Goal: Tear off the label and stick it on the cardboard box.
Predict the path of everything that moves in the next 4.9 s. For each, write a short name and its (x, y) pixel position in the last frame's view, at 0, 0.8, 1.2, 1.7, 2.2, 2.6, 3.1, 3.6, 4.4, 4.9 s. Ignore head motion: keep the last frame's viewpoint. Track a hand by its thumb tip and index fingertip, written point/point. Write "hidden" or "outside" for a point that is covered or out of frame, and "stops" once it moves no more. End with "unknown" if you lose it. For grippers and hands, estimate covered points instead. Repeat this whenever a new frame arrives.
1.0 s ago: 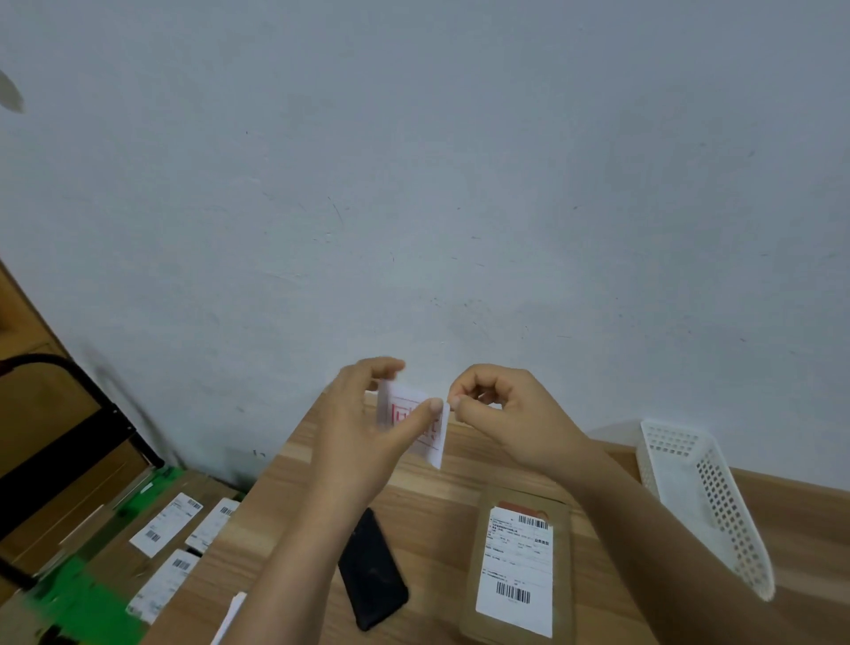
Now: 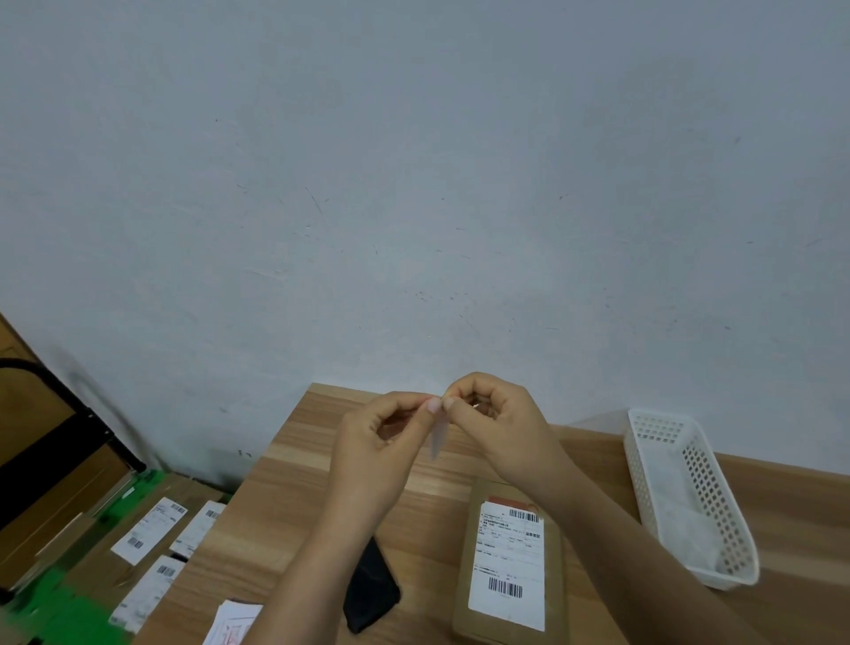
white label with red characters: (437, 428) (532, 464) (564, 449) (562, 476) (555, 511) (531, 602) (527, 639) (528, 632) stops
translucent label backing paper: hidden (589, 478) (706, 488) hidden hidden hidden hidden hidden hidden hidden
left hand: (438, 403)/(443, 400) (497, 448)/(502, 458) (551, 450)/(550, 446) (550, 501)/(544, 477) (536, 535)/(535, 506) (494, 590)/(491, 574) (507, 632)/outside (508, 628)/outside outside/(519, 606) outside/(454, 559)
right hand: (442, 398)/(442, 412) (630, 488)/(624, 496) (716, 484)/(724, 493) (669, 503)/(662, 498) (576, 509)/(578, 518) (557, 603)/(555, 615) (551, 638)/outside (553, 637)/outside outside/(536, 620) outside/(550, 597)

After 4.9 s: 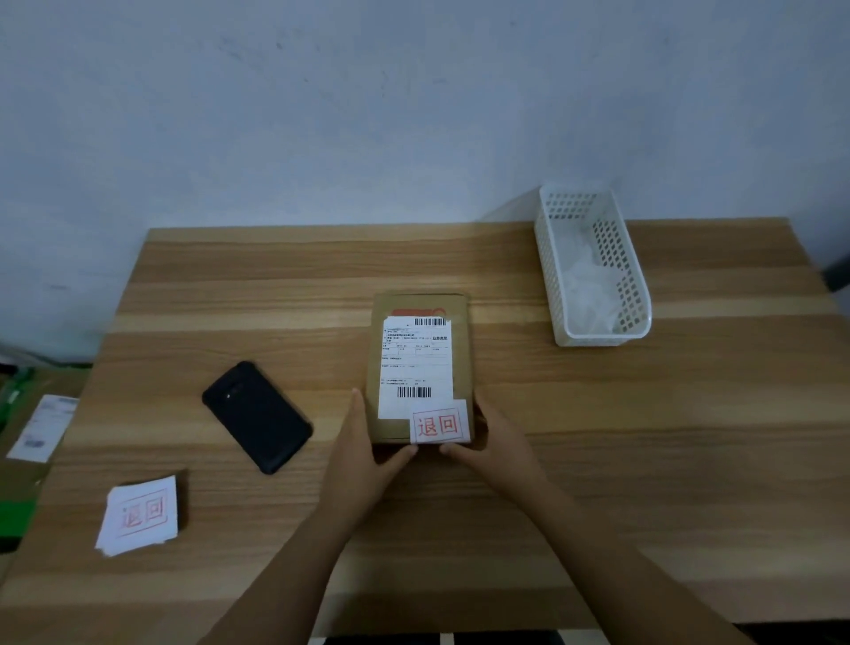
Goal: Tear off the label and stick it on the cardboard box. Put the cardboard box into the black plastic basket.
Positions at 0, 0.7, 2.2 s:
white label with red characters: (440, 423) outside outside
small cardboard box with shipping label: (420, 367) (804, 527) outside
left hand: (419, 446)/(359, 384) outside/(651, 486) outside
right hand: (438, 449)/(460, 392) outside unknown

